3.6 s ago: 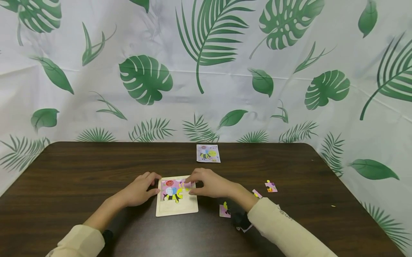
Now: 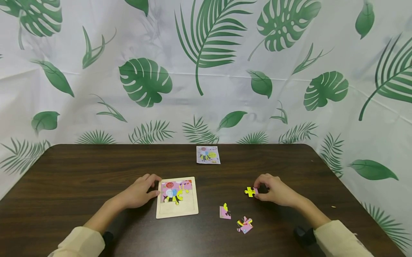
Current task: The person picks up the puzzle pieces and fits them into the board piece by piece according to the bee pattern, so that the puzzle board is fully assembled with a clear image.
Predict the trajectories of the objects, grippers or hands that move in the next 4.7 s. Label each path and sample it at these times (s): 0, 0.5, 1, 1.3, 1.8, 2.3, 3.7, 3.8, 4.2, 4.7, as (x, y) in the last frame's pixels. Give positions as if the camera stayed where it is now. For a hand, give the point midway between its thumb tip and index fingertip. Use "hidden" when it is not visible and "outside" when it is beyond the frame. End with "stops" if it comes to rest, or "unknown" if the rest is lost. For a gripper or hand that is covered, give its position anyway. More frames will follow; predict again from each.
yellow bee-face puzzle piece: (252, 191) (239, 190) (218, 189) (201, 190) (188, 193) stops
right hand: (257, 193) (244, 191) (222, 189) (206, 190) (193, 194) stops

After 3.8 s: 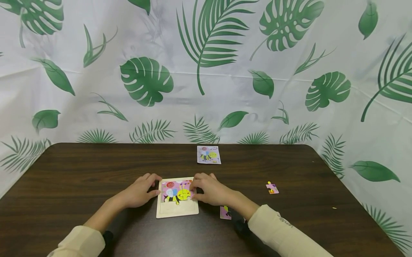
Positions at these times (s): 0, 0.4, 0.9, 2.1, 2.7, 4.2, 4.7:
right hand: (193, 197) (192, 198) (191, 196) (191, 196) (193, 195) (230, 213) (230, 215)

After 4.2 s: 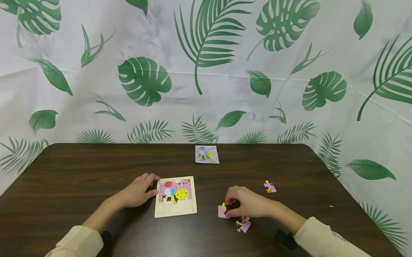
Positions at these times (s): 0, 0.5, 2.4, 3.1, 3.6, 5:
pink corner puzzle piece with bee tail: (223, 211) (223, 211) (223, 211) (222, 209) (218, 206) (177, 202)
right hand: (228, 212) (228, 214) (228, 213) (228, 212) (223, 207) (183, 204)

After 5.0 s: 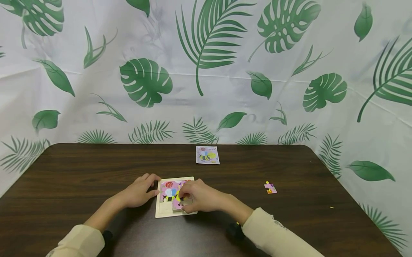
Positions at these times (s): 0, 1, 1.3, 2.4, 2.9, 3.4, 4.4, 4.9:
pink corner puzzle piece with bee tail: (178, 203) (165, 204) stops
right hand: (183, 205) (170, 208) stops

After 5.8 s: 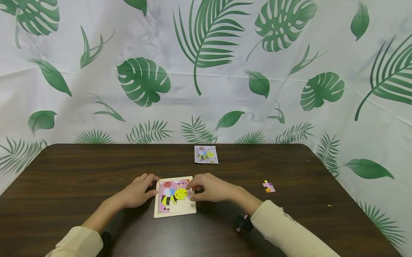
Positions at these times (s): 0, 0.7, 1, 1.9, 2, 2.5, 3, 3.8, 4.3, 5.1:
pink edge puzzle piece with yellow and black marks: (242, 224) (242, 224) (242, 224) (243, 224) (243, 224) (241, 221) (241, 218) (238, 214) (234, 211) (219, 208)
right hand: (191, 196) (224, 197) (236, 208) (247, 222) (247, 222) (246, 220) (245, 218) (243, 214) (239, 211) (225, 207)

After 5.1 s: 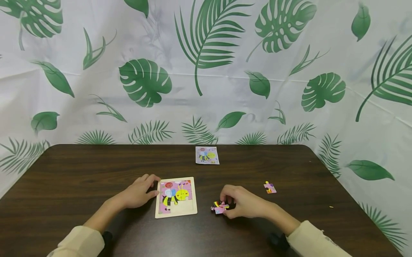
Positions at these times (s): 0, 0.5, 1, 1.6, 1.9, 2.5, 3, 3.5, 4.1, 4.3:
pink edge puzzle piece with yellow and black marks: (220, 208) (204, 203) (189, 203) (177, 205) stops
right hand: (225, 207) (210, 203) (195, 203) (183, 206) (181, 207) (180, 207) stops

